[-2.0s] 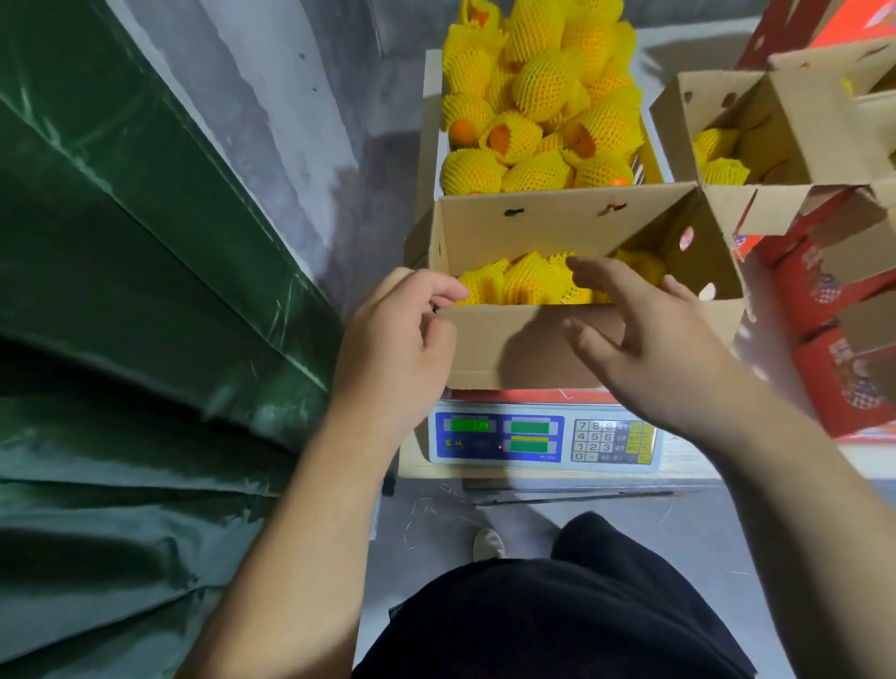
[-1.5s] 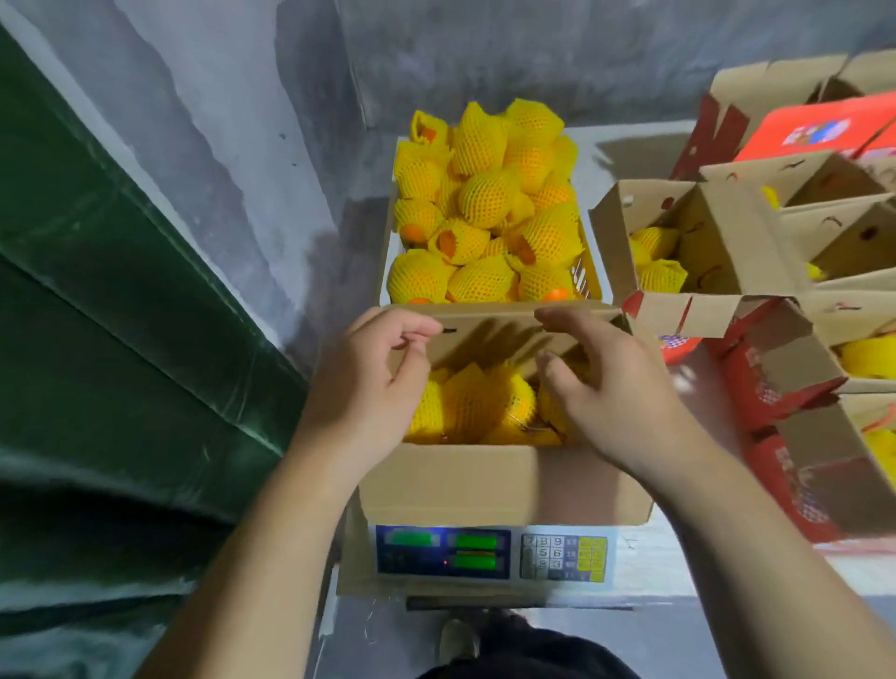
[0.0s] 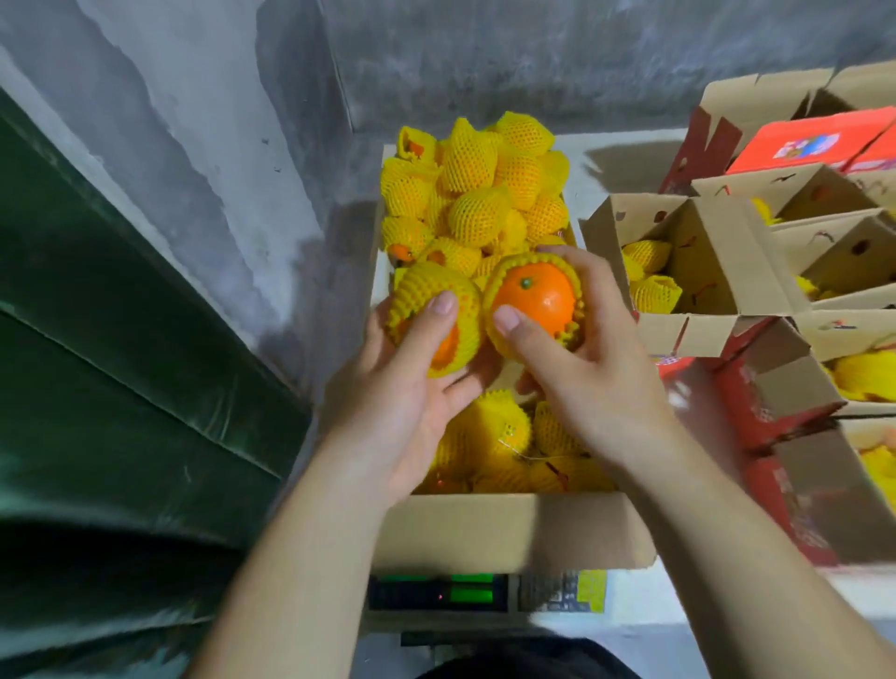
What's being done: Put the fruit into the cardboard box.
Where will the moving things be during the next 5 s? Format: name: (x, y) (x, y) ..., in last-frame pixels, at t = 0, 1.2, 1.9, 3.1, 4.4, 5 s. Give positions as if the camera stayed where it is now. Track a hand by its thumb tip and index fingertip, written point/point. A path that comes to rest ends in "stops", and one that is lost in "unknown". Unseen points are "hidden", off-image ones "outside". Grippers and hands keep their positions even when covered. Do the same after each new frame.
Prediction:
orange in yellow foam net: (434, 319) (504, 356) (479, 409) stops
orange in yellow foam net: (533, 301) hidden hidden (556, 421) stops
orange in yellow foam net: hidden (386, 409) (386, 409) (478, 295) (403, 431) (464, 465)
orange in yellow foam net: (534, 313) (534, 313) (534, 313) (527, 307) (591, 448) (591, 448)
left hand: (456, 302)/(436, 274) (296, 473)/(316, 423) (334, 491)/(357, 451) (493, 321)/(462, 262) (359, 497)/(397, 413) (342, 518)/(361, 459)
right hand: (503, 314)/(539, 258) (434, 444)/(468, 360) (401, 492)/(389, 435) (516, 306)/(535, 259) (360, 611)/(404, 437) (526, 499)/(524, 436)

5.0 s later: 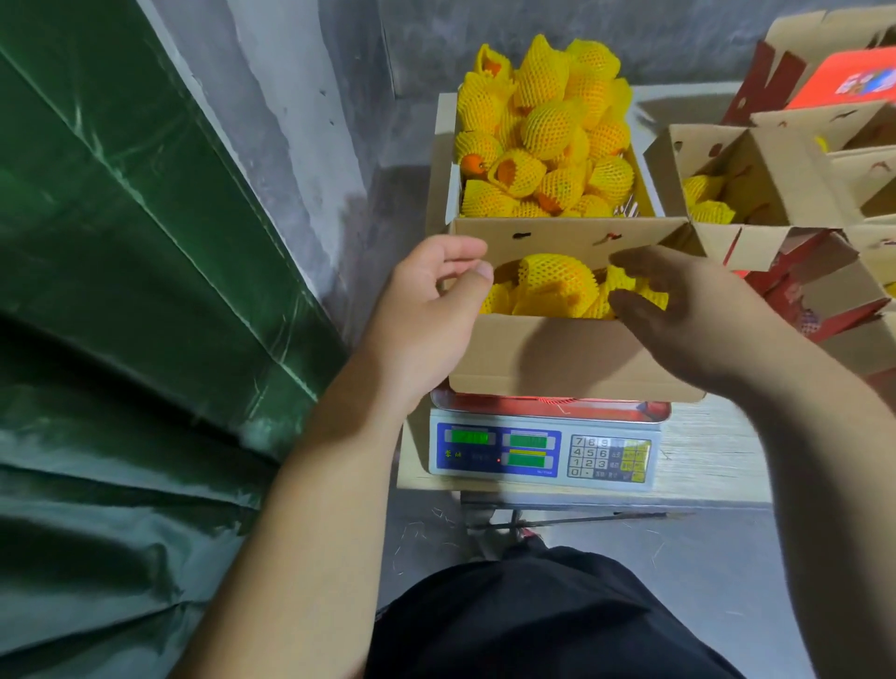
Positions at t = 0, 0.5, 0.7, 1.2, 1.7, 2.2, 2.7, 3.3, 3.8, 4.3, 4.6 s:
orange in yellow foam net: (550, 129) (550, 129) (550, 129) (550, 129) (550, 138) (556, 141) (582, 106) (465, 236) (484, 246) (492, 225) (572, 155)
orange in yellow foam net: (589, 98) (589, 98) (589, 98) (589, 98) (577, 94) (585, 112) (630, 94) (633, 247) (618, 271) (605, 293) (597, 306)
left hand: (485, 265)/(491, 240) (468, 265)/(478, 244) (472, 259)/(482, 240) (580, 131)/(585, 126) (561, 162)/(549, 106) (555, 162)/(559, 100) (621, 95)/(584, 95) (506, 226)/(471, 217) (512, 284)/(444, 190) (509, 269)/(476, 209) (407, 244)/(422, 195)
right hand: (612, 294)/(609, 255) (563, 283)/(551, 250) (556, 274)/(543, 245) (611, 171)/(614, 141) (583, 103)/(580, 46) (583, 129)/(585, 75) (630, 76)/(635, 68) (615, 252)/(641, 178) (506, 254)/(502, 215) (512, 242)/(516, 189) (564, 179)/(607, 109)

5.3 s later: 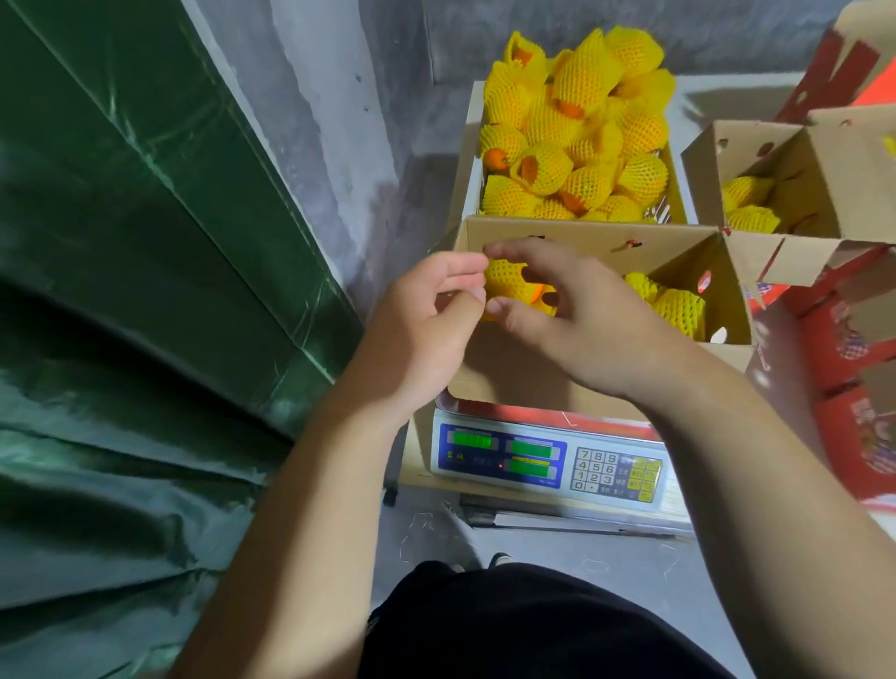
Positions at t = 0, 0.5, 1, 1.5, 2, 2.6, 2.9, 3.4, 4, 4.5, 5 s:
orange in yellow foam net: (542, 168) (542, 168) (542, 168) (542, 168) (549, 170) (562, 137) (560, 140) (478, 189) (466, 243) (439, 277) (602, 170)
orange in yellow foam net: (641, 178) (641, 178) (641, 178) (641, 178) (637, 180) (645, 163) (671, 153) (778, 124) (651, 276) stops
left hand: (478, 289)/(490, 257) (491, 288)/(495, 259) (482, 229)/(499, 198) (559, 160)/(560, 144) (555, 203)/(539, 153) (590, 140)/(548, 116) (586, 133)/(548, 119) (450, 133)/(485, 172) (424, 180)/(460, 200) (418, 238)/(438, 211) (389, 238)/(399, 213)
right hand: (493, 305)/(486, 253) (506, 305)/(494, 255) (505, 247)/(491, 191) (643, 182)/(647, 148) (653, 198)/(653, 162) (637, 188)/(666, 149) (665, 176)/(692, 137) (765, 122)/(811, 99) (440, 295)/(488, 183) (405, 333)/(469, 226) (547, 169)/(626, 129)

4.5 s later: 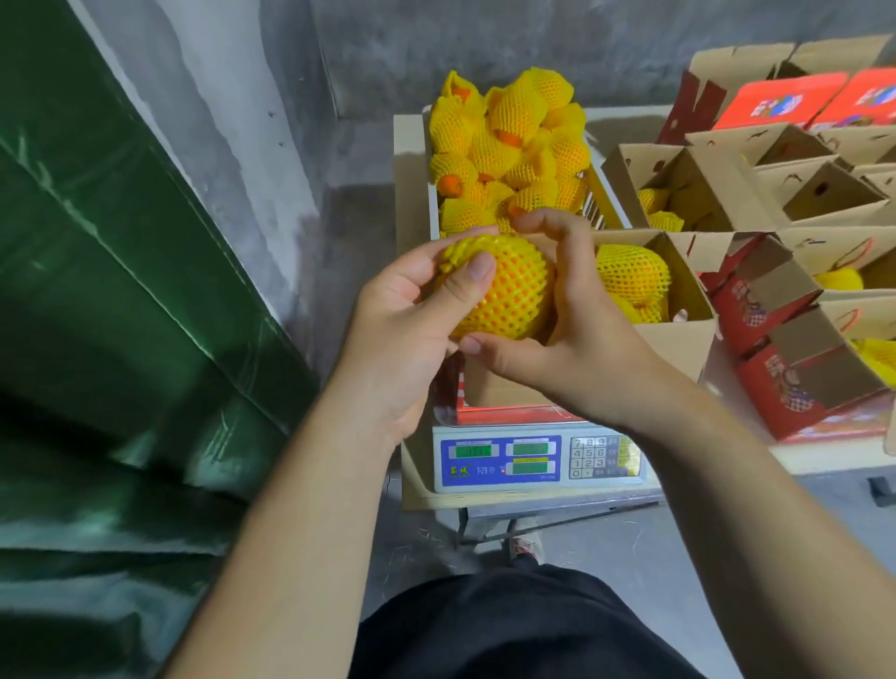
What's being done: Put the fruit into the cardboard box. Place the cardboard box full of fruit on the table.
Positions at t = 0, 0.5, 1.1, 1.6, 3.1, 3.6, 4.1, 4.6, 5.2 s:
orange in yellow foam net: (496, 287) (645, 183) (523, 256) (485, 204) (516, 244) (505, 264) (527, 245) (536, 191) (567, 210)
left hand: (483, 252)/(491, 227) (426, 258)/(431, 234) (543, 273)/(519, 239) (528, 169)/(457, 176) (471, 289)/(450, 254) (460, 274)/(457, 254) (492, 233)/(494, 207) (522, 176)/(524, 151) (470, 302)/(468, 289)
right hand: (470, 343)/(512, 239) (606, 182)/(649, 149) (557, 221)/(522, 217) (626, 264)/(619, 227) (487, 263)/(531, 207) (491, 293)/(532, 232) (519, 264)/(551, 194) (533, 173)/(559, 156) (655, 293)/(659, 267)

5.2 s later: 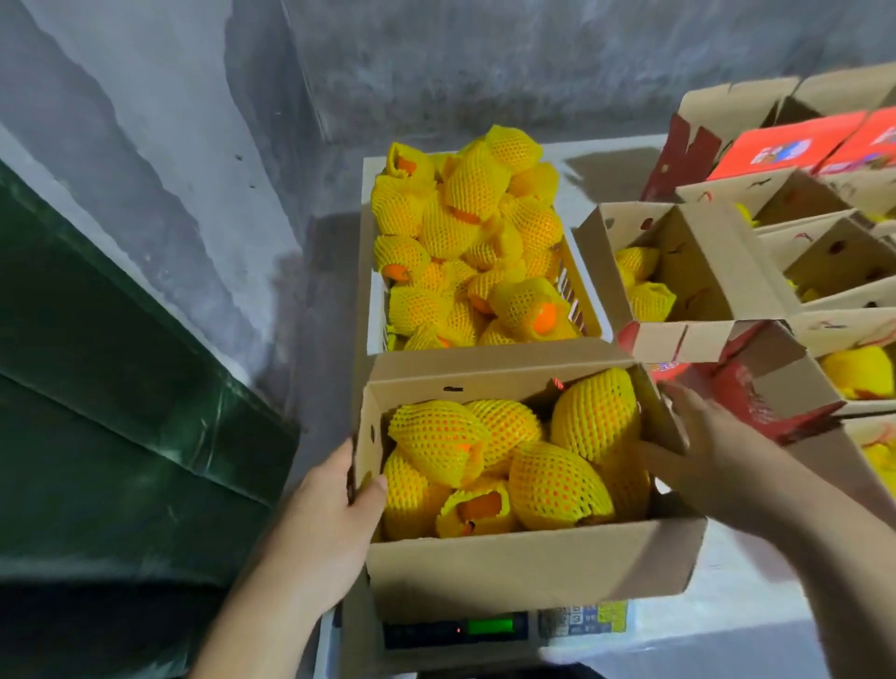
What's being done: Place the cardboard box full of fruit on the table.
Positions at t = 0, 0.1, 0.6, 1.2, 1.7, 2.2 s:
open cardboard fruit box: (518, 483) (523, 482) (644, 581) outside outside outside
left hand: (388, 472)/(392, 442) (382, 469)/(385, 481) (445, 488)/(438, 538) outside outside outside
right hand: (630, 447)/(637, 402) (647, 459)/(645, 460) (831, 570)/(846, 617) outside unknown

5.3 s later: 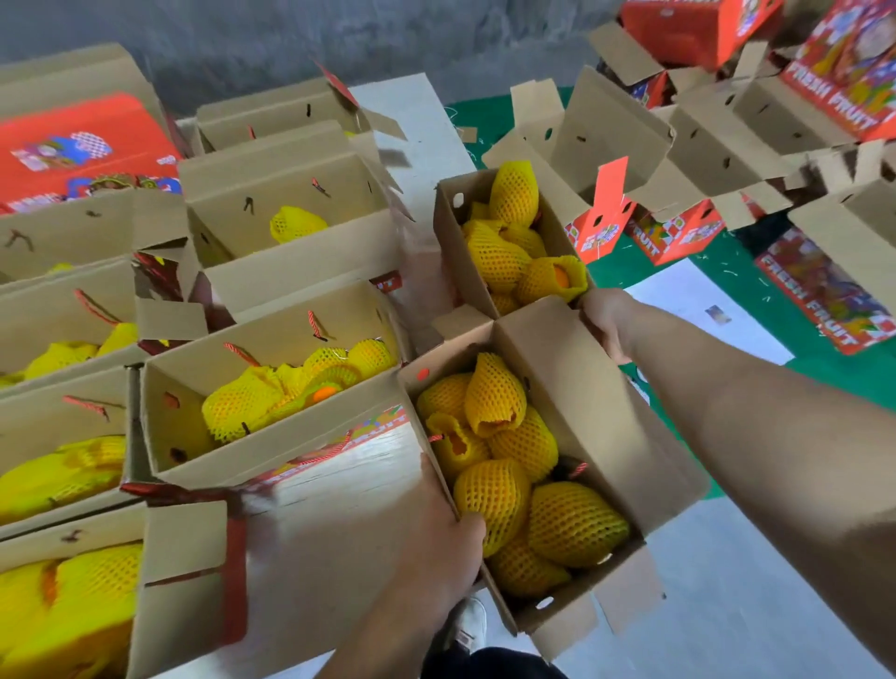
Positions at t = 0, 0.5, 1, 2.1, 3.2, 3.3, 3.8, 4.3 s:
open cardboard fruit box: (539, 469) (553, 471) (567, 472) (531, 419) (531, 419) (531, 419) (531, 419) hidden
open cardboard fruit box: (511, 245) (488, 238) (466, 230) (462, 218) (462, 218) (462, 218) (462, 218) hidden
open cardboard fruit box: (277, 389) (277, 389) (277, 389) (292, 388) (334, 377) (337, 364) (159, 357) outside

